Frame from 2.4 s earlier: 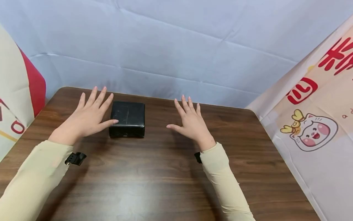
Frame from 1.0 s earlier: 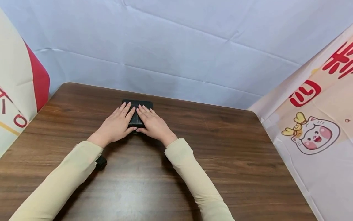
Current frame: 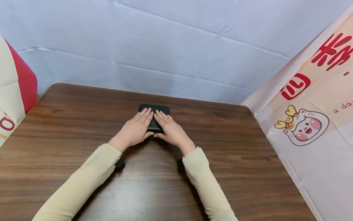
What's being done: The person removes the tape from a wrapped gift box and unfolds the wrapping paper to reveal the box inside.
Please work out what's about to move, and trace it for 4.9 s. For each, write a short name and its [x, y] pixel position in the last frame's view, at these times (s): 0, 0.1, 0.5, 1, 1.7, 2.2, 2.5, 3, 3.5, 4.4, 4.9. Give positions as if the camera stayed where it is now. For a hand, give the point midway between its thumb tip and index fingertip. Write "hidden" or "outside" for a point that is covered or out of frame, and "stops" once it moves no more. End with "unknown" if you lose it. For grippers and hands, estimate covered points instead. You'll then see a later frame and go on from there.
black wrapping paper: [154, 119] [155, 120] [158, 121] [158, 121] [155, 121] [155, 121] [155, 121] [155, 119] [153, 128] [151, 129] [148, 129]

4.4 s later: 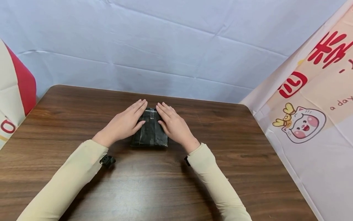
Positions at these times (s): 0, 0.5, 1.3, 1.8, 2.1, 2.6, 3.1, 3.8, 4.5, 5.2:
black wrapping paper: [151, 128] [148, 129] [152, 132] [152, 132] [152, 132] [153, 132] [153, 132] [153, 133] stops
left hand: [150, 113] [148, 113] [152, 123] unknown
right hand: [161, 114] [159, 114] [157, 119] [154, 119] [154, 117] [154, 117] [154, 115] [154, 115] [154, 109] [153, 108]

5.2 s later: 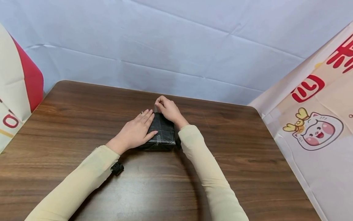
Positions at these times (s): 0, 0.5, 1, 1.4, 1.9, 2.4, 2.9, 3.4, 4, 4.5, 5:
black wrapping paper: [160, 132] [160, 131] [160, 132] [159, 131] [156, 129] [155, 125] [157, 125] stops
right hand: [160, 104] [161, 101] [161, 100] [160, 104] [165, 117] [171, 120] [171, 126] [167, 117] stops

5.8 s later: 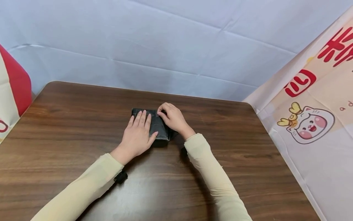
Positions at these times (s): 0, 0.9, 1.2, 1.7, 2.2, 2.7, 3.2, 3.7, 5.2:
right hand: [162, 113] [161, 112] [161, 110] [161, 109] [161, 108] [160, 107] [163, 104] [156, 119] unknown

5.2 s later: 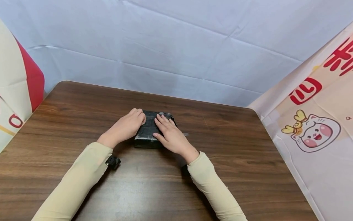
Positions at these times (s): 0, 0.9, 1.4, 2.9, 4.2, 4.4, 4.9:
black wrapping paper: [154, 129] [154, 129] [153, 129] [152, 129] [152, 139] [151, 143] [151, 154]
left hand: [147, 124] [146, 125] [135, 121] [129, 118] [143, 153] [139, 171] [130, 167]

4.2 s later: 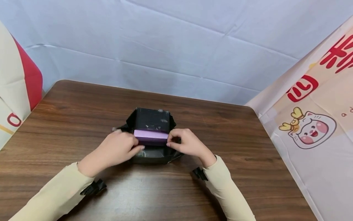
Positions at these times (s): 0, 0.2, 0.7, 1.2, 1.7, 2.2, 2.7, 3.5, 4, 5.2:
black wrapping paper: [151, 136] [150, 140] [149, 152] [150, 148] [150, 148] [151, 146] [150, 145] [151, 138] [151, 138] [149, 141]
left hand: [142, 150] [138, 169] [129, 164] [128, 141] [130, 136] [132, 127] [132, 128] [136, 115] [137, 114] [134, 154]
right hand: [172, 144] [173, 158] [175, 161] [176, 143] [175, 138] [174, 132] [174, 124] [174, 114] [172, 113] [175, 147]

